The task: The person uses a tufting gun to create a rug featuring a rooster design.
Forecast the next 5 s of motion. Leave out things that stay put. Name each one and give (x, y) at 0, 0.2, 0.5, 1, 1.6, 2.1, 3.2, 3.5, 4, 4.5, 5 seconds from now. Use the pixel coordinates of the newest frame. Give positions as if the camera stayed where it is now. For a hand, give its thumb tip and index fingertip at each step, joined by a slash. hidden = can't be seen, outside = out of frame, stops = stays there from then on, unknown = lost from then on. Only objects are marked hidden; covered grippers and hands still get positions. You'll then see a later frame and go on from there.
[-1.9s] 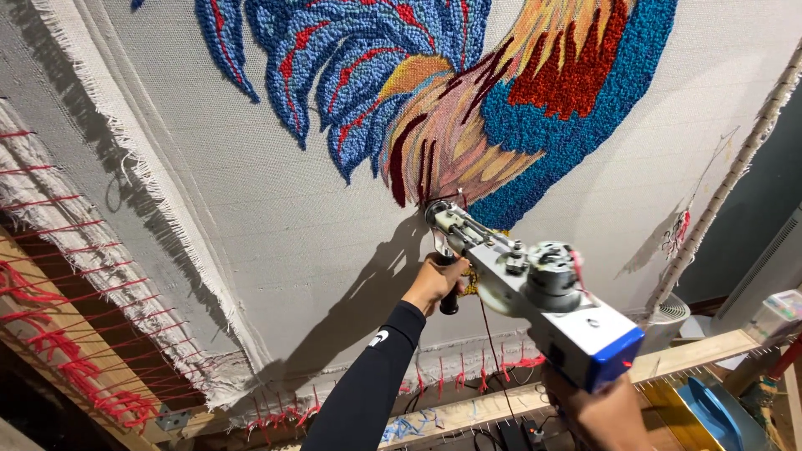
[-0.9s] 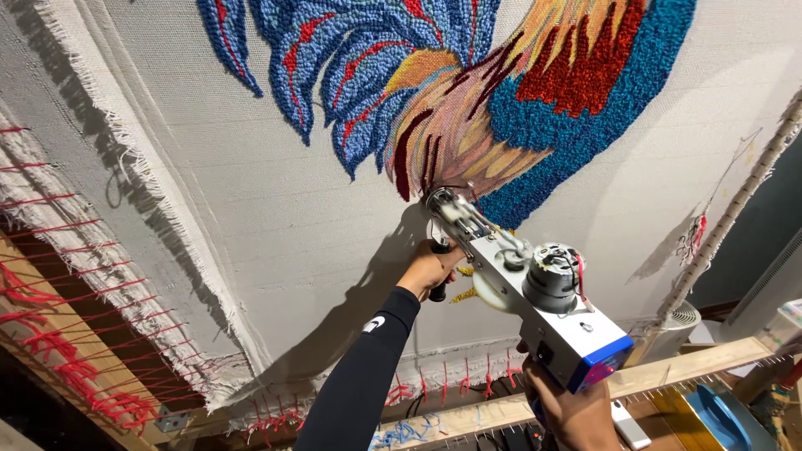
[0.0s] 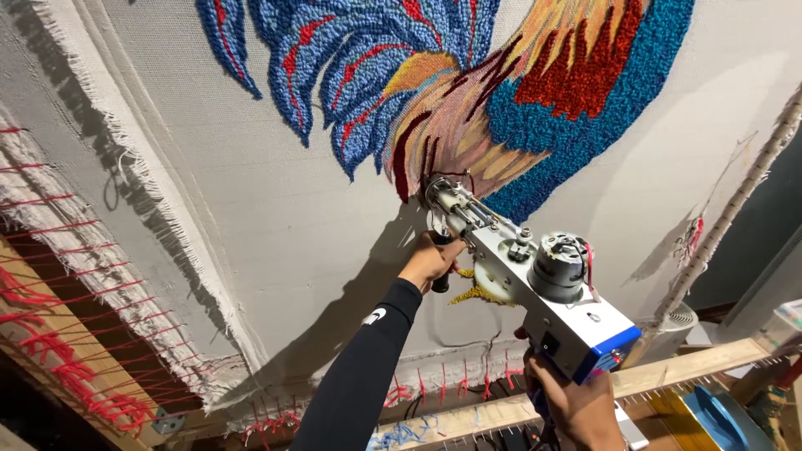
silver and blue tufting gun: (535, 288) (537, 285) (540, 281) (541, 276) (546, 268) (547, 264) (561, 253) (555, 254) (569, 250) (659, 284) (683, 300)
left hand: (465, 243)/(457, 251) (466, 241)/(460, 247) (467, 237)/(462, 238) (469, 229)/(462, 230) (469, 224)/(460, 231) (469, 220)/(460, 234) (465, 210)/(469, 204) (468, 208)/(472, 210) (472, 206)/(473, 222) (533, 253)/(544, 251) (558, 264)/(564, 264)
right hand: (550, 377)/(533, 360) (536, 365)/(541, 353) (539, 358)/(542, 346) (539, 358)/(542, 343) (548, 350)/(552, 339) (549, 345)/(549, 331) (560, 325)/(539, 309) (541, 334)/(531, 318) (553, 333)/(534, 308) (707, 372)/(673, 355) (697, 399)/(664, 387)

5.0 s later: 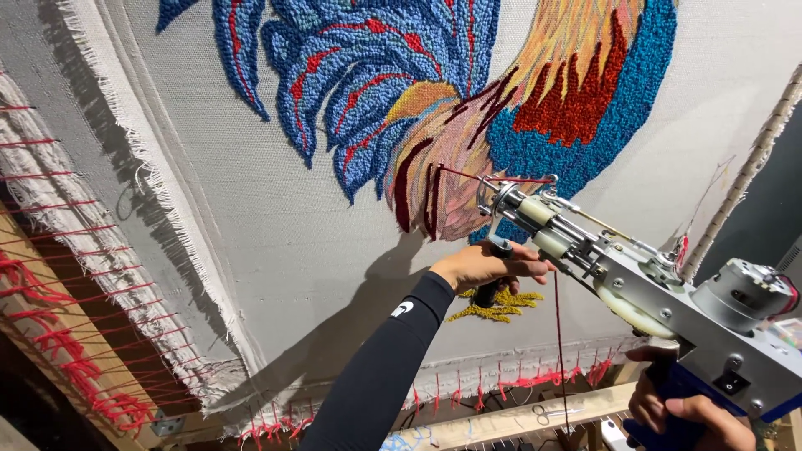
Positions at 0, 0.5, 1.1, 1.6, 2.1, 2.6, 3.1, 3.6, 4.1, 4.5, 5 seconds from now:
silver and blue tufting gun: (658, 307) (650, 316) (616, 318) (606, 314) (606, 314) (605, 315) (613, 317) (604, 317) (600, 319) (612, 323) (598, 332)
left hand: (539, 269)/(547, 270) (524, 279)/(534, 276) (495, 291)/(510, 291) (491, 294)/(510, 293) (498, 300)/(503, 304) (491, 303)/(501, 306) (487, 290)/(506, 288) (487, 293)/(504, 295) (502, 297)/(505, 305) (484, 292)/(501, 277) (498, 302)/(500, 313)
right hand: (676, 404)/(646, 393) (665, 408)/(647, 389) (647, 407)/(621, 385) (639, 402)/(611, 380) (641, 402)/(603, 374) (639, 404)/(606, 385) (639, 406)/(615, 398) (630, 401)/(601, 386) (627, 408)/(605, 386) (633, 413)/(608, 400) (631, 429)/(631, 409)

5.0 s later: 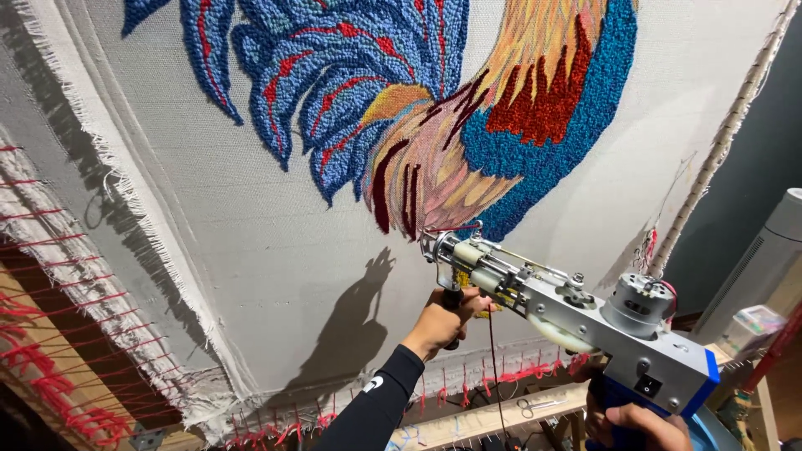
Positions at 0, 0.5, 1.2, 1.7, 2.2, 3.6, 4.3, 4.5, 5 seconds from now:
silver and blue tufting gun: (584, 323) (575, 321) (574, 320) (572, 319) (567, 313) (499, 302) (496, 298) (497, 296) (500, 289)
left hand: (487, 299)/(489, 309) (482, 303)/(485, 310) (479, 310)/(482, 318) (478, 307)/(481, 311) (476, 303)/(480, 308) (443, 273)/(440, 283) (440, 261)/(434, 278) (440, 260)/(434, 274) (442, 256)/(441, 263)
right hand: (619, 416)/(617, 396) (600, 425)/(610, 407) (605, 422)/(607, 407) (603, 420)/(606, 410) (601, 399)/(587, 374) (514, 367)/(521, 351) (514, 365)/(522, 352) (515, 367)/(522, 347) (520, 365)/(529, 349)

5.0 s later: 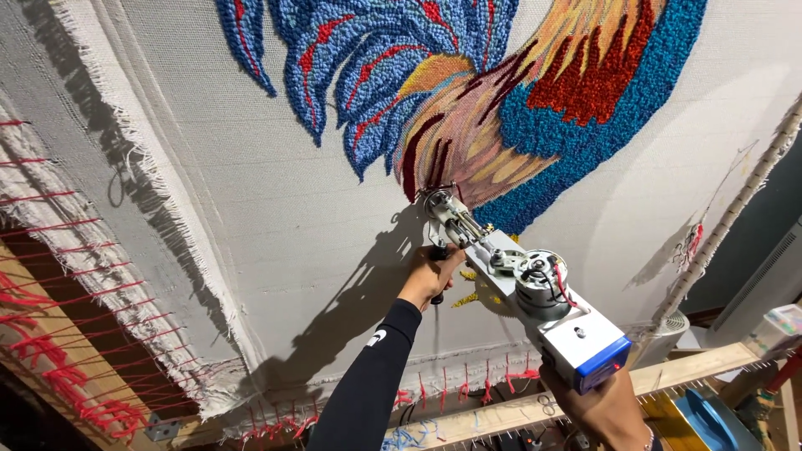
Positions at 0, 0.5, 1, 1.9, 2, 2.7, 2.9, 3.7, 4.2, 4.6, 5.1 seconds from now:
silver and blue tufting gun: (526, 291) (531, 290) (531, 285) (533, 279) (535, 278) (545, 269) (547, 269) (556, 260) (563, 256) (568, 250) (571, 246)
left hand: (464, 253)/(462, 260) (460, 249)/(464, 252) (459, 246)/(462, 255) (457, 240)/(458, 237) (458, 234)/(460, 236) (462, 230)/(463, 237) (462, 228)/(462, 233) (463, 221)/(459, 231) (461, 217)/(455, 235) (464, 211)/(461, 219) (462, 208)/(457, 217)
right hand: (546, 373)/(555, 356) (542, 364)/(549, 361) (535, 369)/(537, 358) (536, 356)/(530, 341) (537, 354)/(529, 338) (547, 347)/(531, 328) (547, 345)/(532, 331) (545, 342)/(527, 320) (549, 343)/(528, 317) (551, 334)/(527, 312) (552, 331)/(532, 311)

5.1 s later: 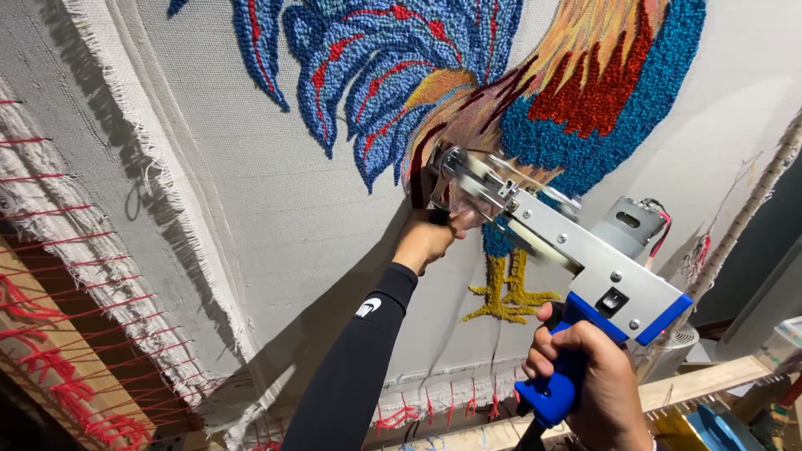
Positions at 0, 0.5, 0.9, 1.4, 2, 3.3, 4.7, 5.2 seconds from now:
silver and blue tufting gun: (578, 252) (619, 271) (672, 303) (668, 312) (646, 325) (627, 319) (539, 294) (550, 298)
left hand: (469, 215)/(463, 224) (479, 233)/(495, 224) (548, 265)/(555, 269) (535, 271)/(544, 269) (531, 288)/(527, 271) (516, 319)/(510, 323) (471, 254)/(474, 261) (473, 257)/(477, 263)
right hand: (561, 334)/(541, 315) (626, 370)/(579, 326) (695, 413)/(649, 367) (691, 425)/(635, 372) (673, 429)/(652, 421) (664, 417)/(624, 386) (566, 377)/(572, 349) (561, 381)/(566, 369)

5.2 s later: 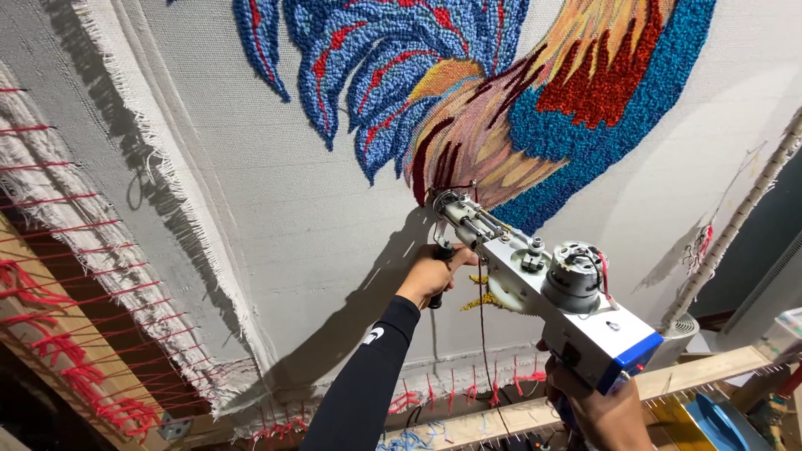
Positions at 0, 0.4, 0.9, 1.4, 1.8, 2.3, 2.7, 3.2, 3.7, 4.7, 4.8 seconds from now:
silver and blue tufting gun: (546, 293) (545, 292) (548, 288) (551, 282) (556, 278) (560, 270) (560, 265) (571, 259) (574, 252) (584, 261) (592, 264)
left hand: (470, 252)/(474, 258) (466, 248)/(472, 254) (463, 243)/(466, 246) (464, 238)/(467, 242) (464, 235)/(468, 237) (469, 226)/(469, 236) (469, 220)/(470, 231) (467, 217)/(463, 225) (466, 212)/(466, 225) (468, 214)/(466, 222) (469, 219)/(472, 221)
right hand: (557, 376)/(562, 364) (553, 387)/(558, 369) (549, 366)/(541, 347) (554, 355)/(540, 336) (552, 351)/(536, 335) (553, 349)/(536, 328) (556, 344)/(540, 327) (561, 341)/(538, 317) (560, 335)/(536, 312) (569, 348)/(537, 316) (576, 353)/(546, 319)

